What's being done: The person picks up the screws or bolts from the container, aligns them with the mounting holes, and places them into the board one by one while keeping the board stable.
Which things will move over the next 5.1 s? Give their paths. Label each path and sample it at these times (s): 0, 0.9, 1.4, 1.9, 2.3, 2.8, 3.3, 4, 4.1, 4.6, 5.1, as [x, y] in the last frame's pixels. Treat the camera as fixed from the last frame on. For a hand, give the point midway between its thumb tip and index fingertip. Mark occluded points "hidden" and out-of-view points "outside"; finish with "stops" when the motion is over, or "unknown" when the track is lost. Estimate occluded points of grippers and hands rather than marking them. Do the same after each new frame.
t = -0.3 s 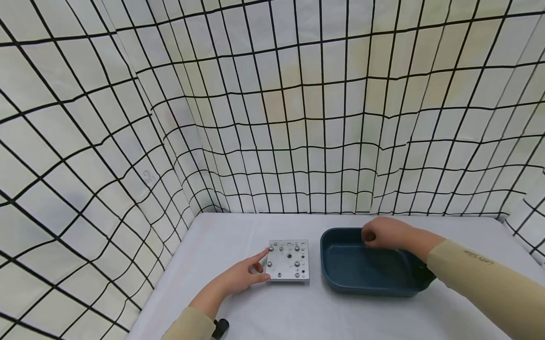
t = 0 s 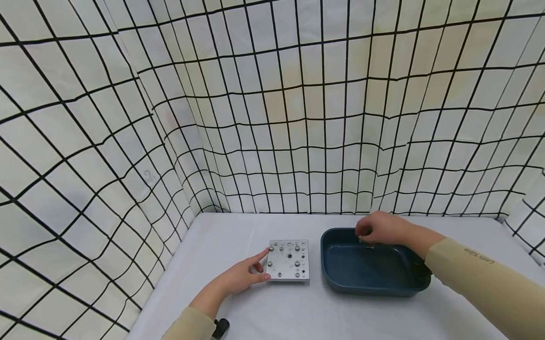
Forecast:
small silver bolt: [361, 240] [312, 235] [288, 243] [286, 251] [288, 254] stops
right hand: [346, 237] [298, 234] [277, 243] [274, 250] [277, 255] [277, 256] [282, 247] [332, 242] [340, 244] [354, 247] [360, 251]

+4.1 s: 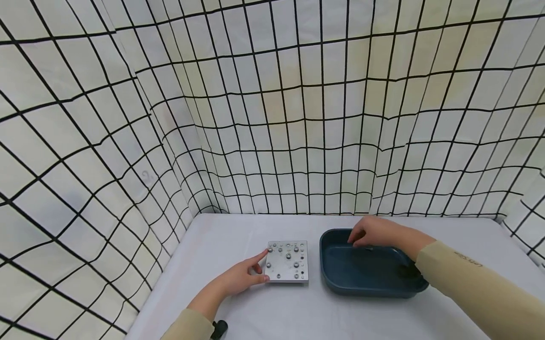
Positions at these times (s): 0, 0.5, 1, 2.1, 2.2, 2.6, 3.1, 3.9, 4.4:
small silver bolt: [370, 249] hidden hidden hidden hidden [361, 246] [350, 238] [294, 238] [288, 242]
right hand: [339, 244] [353, 248] [359, 252] [357, 252] [354, 252] [348, 245] [336, 236] [281, 237] [276, 240]

